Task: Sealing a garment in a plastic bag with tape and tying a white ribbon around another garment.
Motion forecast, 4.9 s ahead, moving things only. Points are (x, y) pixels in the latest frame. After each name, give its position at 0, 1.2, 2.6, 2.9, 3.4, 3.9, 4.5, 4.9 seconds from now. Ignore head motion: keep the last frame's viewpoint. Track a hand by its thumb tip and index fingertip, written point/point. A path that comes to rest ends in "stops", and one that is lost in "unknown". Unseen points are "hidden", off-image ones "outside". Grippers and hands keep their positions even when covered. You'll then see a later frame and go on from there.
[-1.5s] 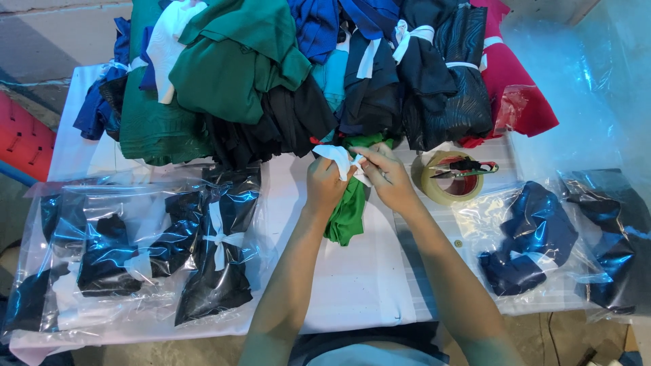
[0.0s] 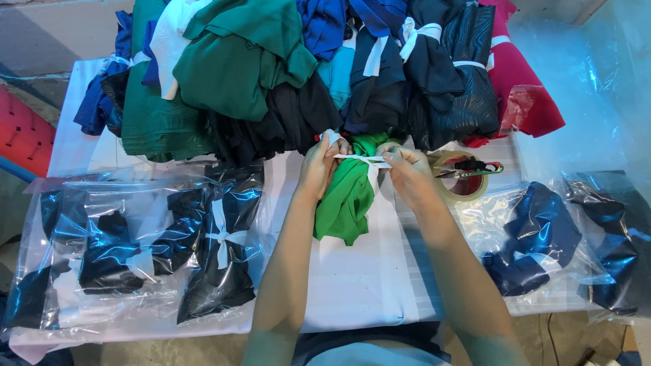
bright green garment: (348, 189) (339, 190) (344, 189) (338, 178) (356, 163) (361, 175) (358, 176) (358, 183)
white ribbon: (364, 161) (349, 164) (348, 170) (348, 146) (345, 152) (348, 155) (345, 165) (360, 160)
left hand: (326, 132)/(327, 157) (302, 128)/(311, 154) (364, 197)/(342, 153) (332, 154)/(334, 139) (360, 161)/(347, 129) (349, 160)/(340, 157) (340, 145)/(346, 155) (335, 150)/(330, 159)
right hand: (383, 155)/(385, 168) (405, 147)/(386, 158) (425, 132)/(418, 156) (390, 146)/(390, 158) (353, 171)/(369, 137) (357, 179)/(364, 137) (355, 182)/(353, 153) (411, 141)/(399, 154)

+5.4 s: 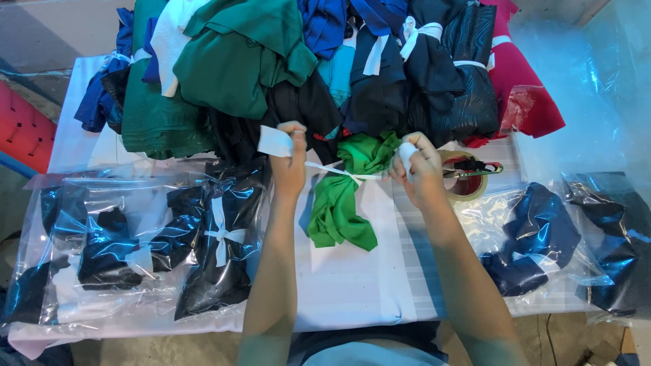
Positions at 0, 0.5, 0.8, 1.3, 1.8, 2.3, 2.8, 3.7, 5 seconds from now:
white ribbon: (351, 176) (350, 179) (353, 173) (350, 168) (355, 169) (352, 163) (349, 165) (357, 171) (350, 170)
left hand: (297, 132)/(301, 128) (344, 163)/(337, 166) (345, 165)/(325, 178) (348, 151)/(357, 161) (357, 160)/(365, 164) (350, 158)/(355, 160) (341, 156)/(337, 148) (347, 171)/(321, 189) (334, 159)/(344, 167)
right hand: (403, 148)/(402, 149) (362, 184)/(365, 181) (371, 169)/(371, 172) (374, 164)/(371, 167) (371, 171)/(382, 189) (364, 160)/(355, 164) (362, 169)/(358, 161) (366, 161)/(376, 170) (367, 161)/(367, 172)

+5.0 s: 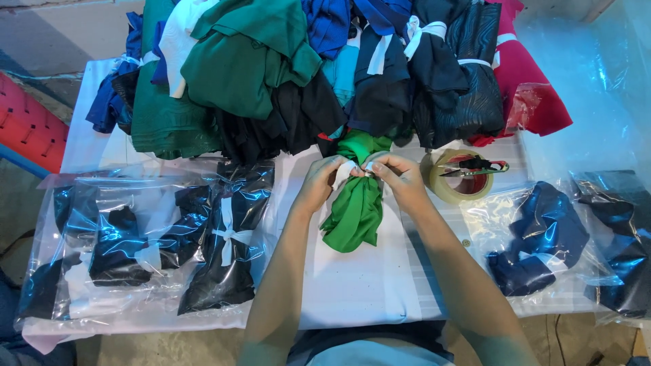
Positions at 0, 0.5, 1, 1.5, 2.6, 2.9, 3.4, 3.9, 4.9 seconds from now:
white ribbon: (353, 169) (364, 166) (366, 162) (363, 166) (369, 169) (368, 169) (355, 165) (362, 167) (366, 165)
left hand: (338, 158)/(348, 166) (364, 166)/(359, 161) (357, 160)/(361, 155) (371, 177)/(367, 160) (365, 166)/(365, 172) (363, 164)/(364, 169) (354, 161)/(357, 160) (364, 165)/(368, 164) (360, 164)/(365, 163)
right hand: (370, 159)/(370, 171) (364, 172)/(367, 162) (370, 158)/(366, 152) (374, 163)/(376, 155) (383, 156)/(375, 160) (381, 158)/(376, 160) (366, 173)/(361, 175) (368, 168)/(372, 171) (372, 166)/(371, 168)

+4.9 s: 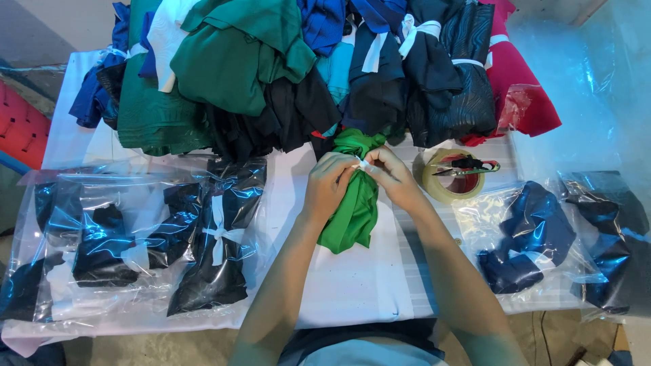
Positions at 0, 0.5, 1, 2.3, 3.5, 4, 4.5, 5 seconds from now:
bright green garment: (354, 192) (352, 191) (352, 188) (349, 185) (340, 162) (345, 185) (297, 186) (339, 185)
white ribbon: (361, 164) (363, 164) (362, 159) (363, 156) (317, 155) (319, 173) (329, 175) (343, 177)
left hand: (355, 163)/(360, 162) (352, 162)/(353, 164) (341, 162)/(340, 162) (327, 153)/(326, 160) (326, 163)/(331, 153) (310, 152)/(318, 146) (315, 146)/(318, 135) (295, 149)/(279, 132)
right hand: (367, 165)/(366, 166) (375, 158)/(370, 161) (384, 149)/(380, 151) (391, 149)/(390, 160) (389, 154)/(377, 146) (370, 164)/(376, 168) (351, 184)/(362, 178) (384, 165)/(375, 149)

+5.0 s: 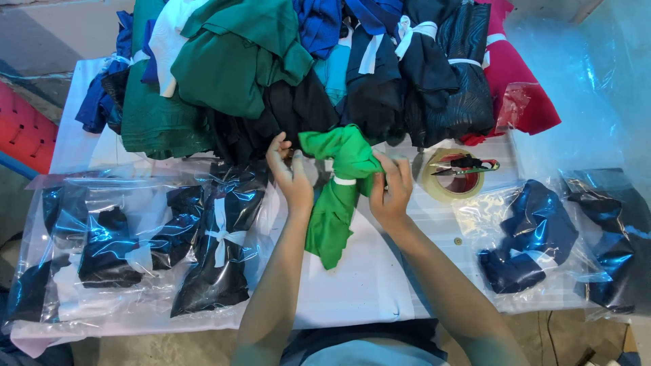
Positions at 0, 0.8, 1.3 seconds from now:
bright green garment: (339, 187) (305, 181) (357, 198)
white ribbon: (343, 179) (319, 173) hidden
left hand: (296, 152)/(280, 136) (310, 158)/(314, 153) (346, 171)/(351, 152)
right hand: (383, 167)/(374, 152) (370, 169)/(370, 163) (396, 152)/(393, 149)

